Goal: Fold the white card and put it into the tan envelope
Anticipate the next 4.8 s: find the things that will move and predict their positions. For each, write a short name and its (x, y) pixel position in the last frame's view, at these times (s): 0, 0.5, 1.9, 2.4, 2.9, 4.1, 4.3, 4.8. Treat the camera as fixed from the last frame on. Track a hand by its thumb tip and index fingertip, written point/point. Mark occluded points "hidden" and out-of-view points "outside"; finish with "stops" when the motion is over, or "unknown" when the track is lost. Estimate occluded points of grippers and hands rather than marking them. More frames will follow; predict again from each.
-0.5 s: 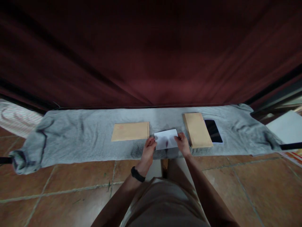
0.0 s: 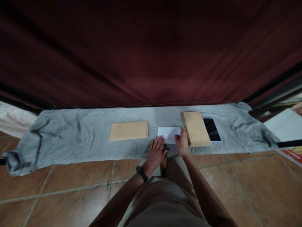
tan envelope: (129, 131) (129, 131) (129, 130) (128, 130) (132, 134) (167, 171) (167, 174) (175, 185)
left hand: (165, 151)/(165, 140) (164, 140)/(163, 132) (136, 142)/(138, 122) (136, 141)/(137, 122) (138, 146)/(140, 126) (164, 183)/(176, 166) (162, 187)/(175, 170) (155, 180)/(171, 171)
right hand: (178, 135)/(180, 128) (168, 139)/(167, 132) unknown

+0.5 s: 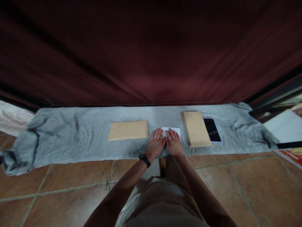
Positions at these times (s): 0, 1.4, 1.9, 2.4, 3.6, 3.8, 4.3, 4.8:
tan envelope: (128, 131) (128, 130) (127, 130) (131, 134) (167, 172) (167, 175) (175, 186) (176, 190)
left hand: (164, 140)/(163, 131) (135, 141)/(137, 122) (136, 140)/(137, 121) (137, 145)/(139, 126) (163, 184)/(176, 166) (161, 188)/(174, 170) (155, 180)/(171, 171) (157, 180)/(173, 174)

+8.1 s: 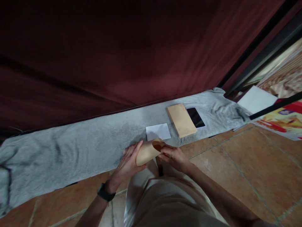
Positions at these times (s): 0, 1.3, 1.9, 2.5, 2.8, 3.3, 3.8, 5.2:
tan envelope: (144, 153) (139, 150) (141, 149) (131, 144) (124, 145) (122, 147) (124, 147) (134, 145)
white card: (158, 132) (158, 132) (158, 132) (158, 132) (157, 133) (157, 132) (158, 136) (155, 141)
left hand: (144, 165)/(142, 141) (142, 157)/(144, 141) (147, 159)/(148, 139) (137, 151)/(134, 134) (129, 152)/(125, 135) (127, 154)/(123, 136) (128, 156)/(125, 136) (136, 153)/(138, 136)
right hand: (160, 156)/(160, 158) (152, 152)/(157, 155) (154, 145)/(153, 147) (165, 135)/(168, 128) (164, 134)/(168, 129) (165, 133)/(166, 134) (166, 135)/(165, 134) (160, 140)/(160, 143)

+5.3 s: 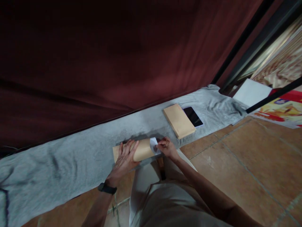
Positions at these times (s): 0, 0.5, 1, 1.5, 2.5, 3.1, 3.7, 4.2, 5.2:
tan envelope: (134, 151) (138, 150) (138, 150) (138, 150) (138, 148) (140, 130) (142, 130) (144, 133) (144, 133)
left hand: (138, 159)/(138, 142) (141, 157)/(142, 141) (142, 157)/(142, 141) (142, 157)/(143, 141) (142, 157)/(142, 141) (148, 146)/(147, 147) (150, 145)/(148, 145) (147, 147)/(144, 145) (155, 137)/(155, 130)
right hand: (157, 145)/(156, 147) (156, 147)/(155, 150) (157, 146)/(157, 147) (157, 146)/(159, 144) (155, 145)/(157, 148) (154, 141)/(155, 140) (152, 143)/(153, 142) (160, 139)/(161, 138) (152, 151)/(147, 146)

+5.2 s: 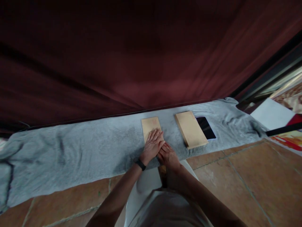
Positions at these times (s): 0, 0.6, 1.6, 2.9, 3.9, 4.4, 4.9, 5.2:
tan envelope: (152, 134) (152, 134) (153, 134) (153, 134) (153, 134) (153, 134) (152, 133) (157, 128)
left hand: (164, 142)/(165, 133) (149, 137)/(149, 129) (150, 153)/(152, 152) (153, 161)/(156, 151) (155, 162)/(157, 151) (150, 151)/(149, 145) (153, 145)/(150, 139) (162, 145)/(154, 137)
right hand: (158, 154)/(154, 148) (158, 154)/(153, 146) (162, 150)/(160, 150) (155, 161)/(152, 150) (156, 161)/(156, 150) (158, 160)/(155, 151) (159, 155)/(156, 146) (165, 145)/(161, 145)

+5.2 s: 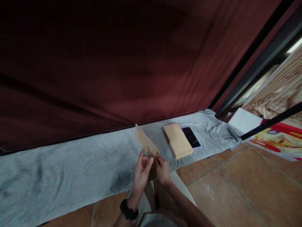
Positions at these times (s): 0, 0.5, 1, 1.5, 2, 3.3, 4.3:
tan envelope: (146, 141) (147, 146) (147, 148) stops
left hand: (150, 158)/(143, 151) (151, 163)/(148, 166) (148, 162)/(142, 164) (142, 167)/(139, 164) (154, 180)/(155, 166) (159, 176)/(159, 164) (153, 180)/(151, 167)

